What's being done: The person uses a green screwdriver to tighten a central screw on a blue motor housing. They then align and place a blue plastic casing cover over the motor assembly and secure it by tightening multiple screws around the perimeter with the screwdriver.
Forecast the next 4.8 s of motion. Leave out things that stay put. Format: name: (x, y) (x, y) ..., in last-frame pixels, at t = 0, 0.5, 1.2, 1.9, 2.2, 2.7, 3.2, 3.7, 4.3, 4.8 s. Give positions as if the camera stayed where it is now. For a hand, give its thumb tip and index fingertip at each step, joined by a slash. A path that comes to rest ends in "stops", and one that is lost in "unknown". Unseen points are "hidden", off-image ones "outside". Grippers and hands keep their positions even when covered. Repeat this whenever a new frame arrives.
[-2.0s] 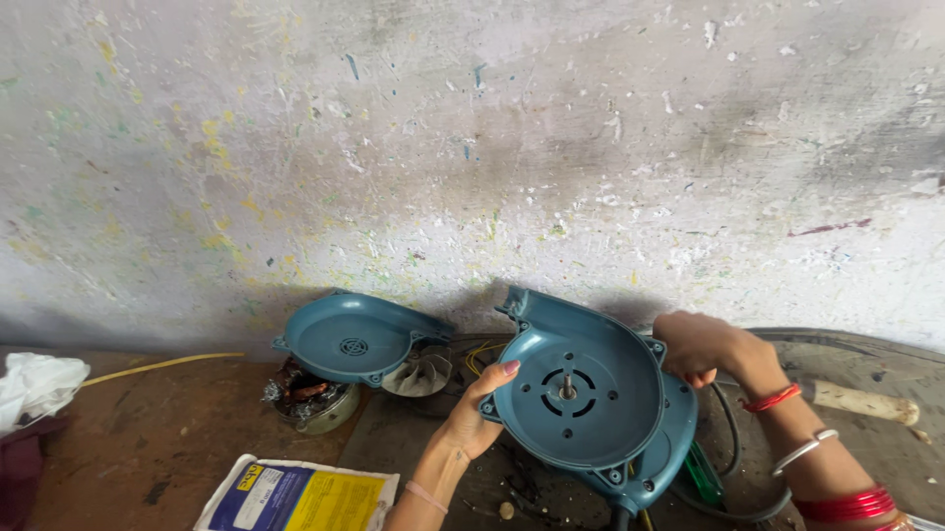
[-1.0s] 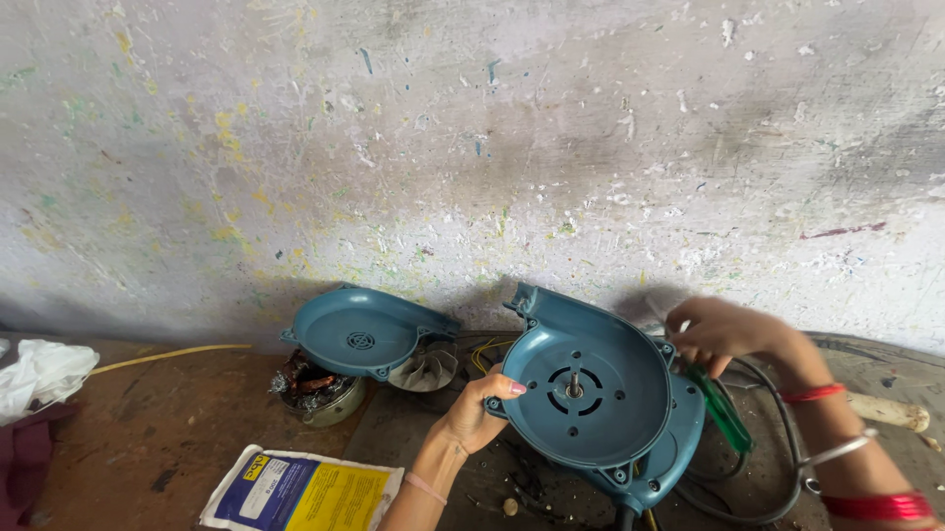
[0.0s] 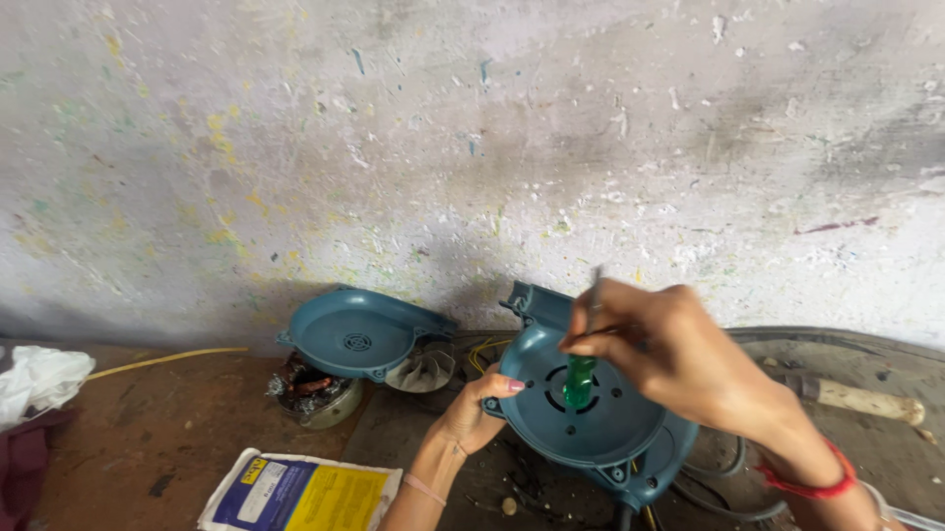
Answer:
green-handled screwdriver: (586, 339) (597, 318) (589, 330) (616, 273) (599, 290) (596, 293) (580, 309) (579, 306) (565, 322) (578, 310)
right hand: (589, 346)/(580, 330) (589, 327)/(594, 319) (583, 335)/(576, 326) (609, 275)/(610, 264) (595, 298)/(590, 292) (588, 297)/(583, 289) (577, 319)/(574, 311) (567, 312)/(559, 306) (559, 337)/(549, 326) (571, 324)/(556, 320)

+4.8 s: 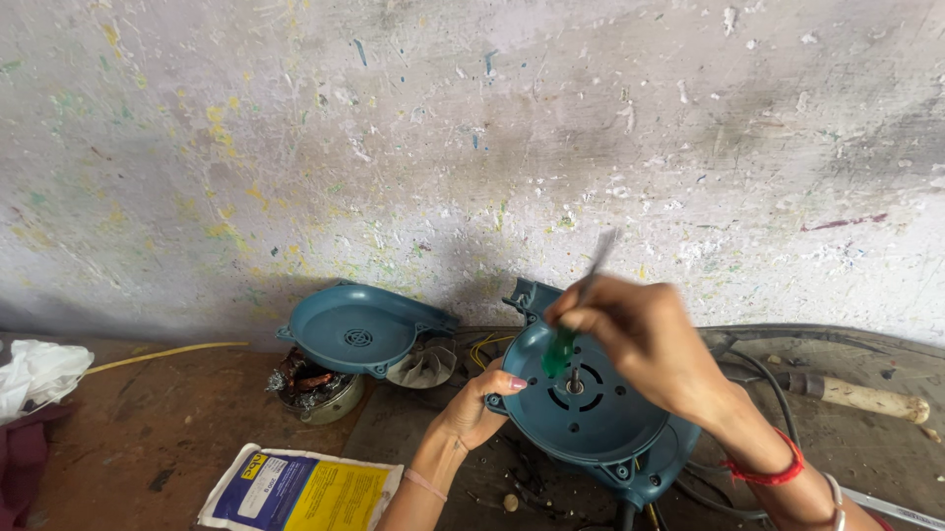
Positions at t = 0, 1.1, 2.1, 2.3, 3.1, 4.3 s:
green-handled screwdriver: (579, 308) (578, 339) (569, 339) (587, 315) (610, 274) (570, 312)
right hand: (571, 322)/(556, 319) (575, 355)/(564, 344) (568, 354)/(548, 341) (578, 336)/(562, 323) (600, 283)/(587, 274) (568, 326)/(556, 312)

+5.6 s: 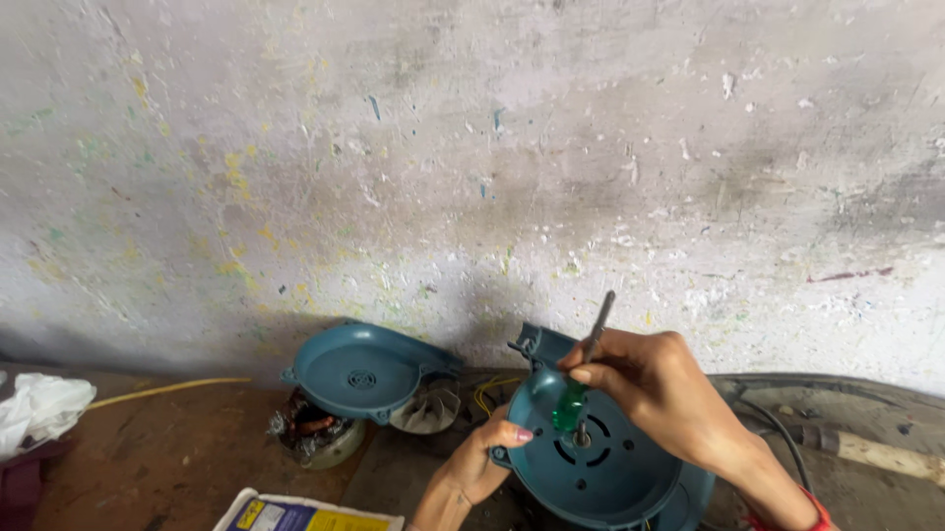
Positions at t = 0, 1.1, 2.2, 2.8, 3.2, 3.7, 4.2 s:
green-handled screwdriver: (583, 367) (571, 383) (599, 358) (610, 345) (619, 355) (622, 375) (592, 418)
right hand: (580, 377)/(572, 363) (571, 395)/(557, 377) (596, 373)/(577, 355) (604, 355)/(590, 341) (606, 340)/(616, 353) (567, 402)/(552, 383) (590, 438)/(576, 428)

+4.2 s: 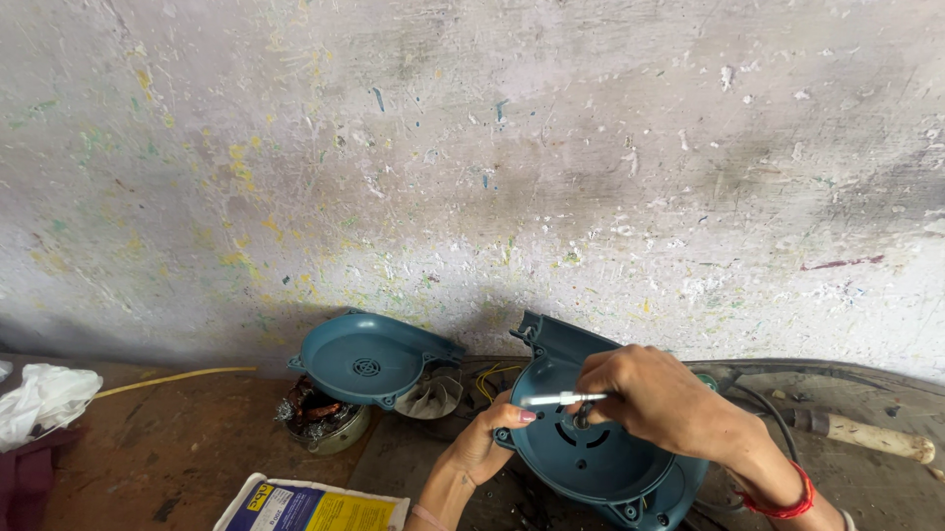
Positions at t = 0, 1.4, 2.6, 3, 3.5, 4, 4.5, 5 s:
green-handled screwdriver: (594, 398) (674, 342) (608, 334) (648, 304) (637, 302) (630, 314) (633, 336) (625, 338)
right hand: (591, 418)/(578, 408) (656, 306)/(658, 352) (615, 324)/(603, 320) (629, 304)/(614, 303) (629, 298)/(612, 304) (617, 315)/(604, 323) (617, 340)/(604, 339) (610, 344)/(597, 337)

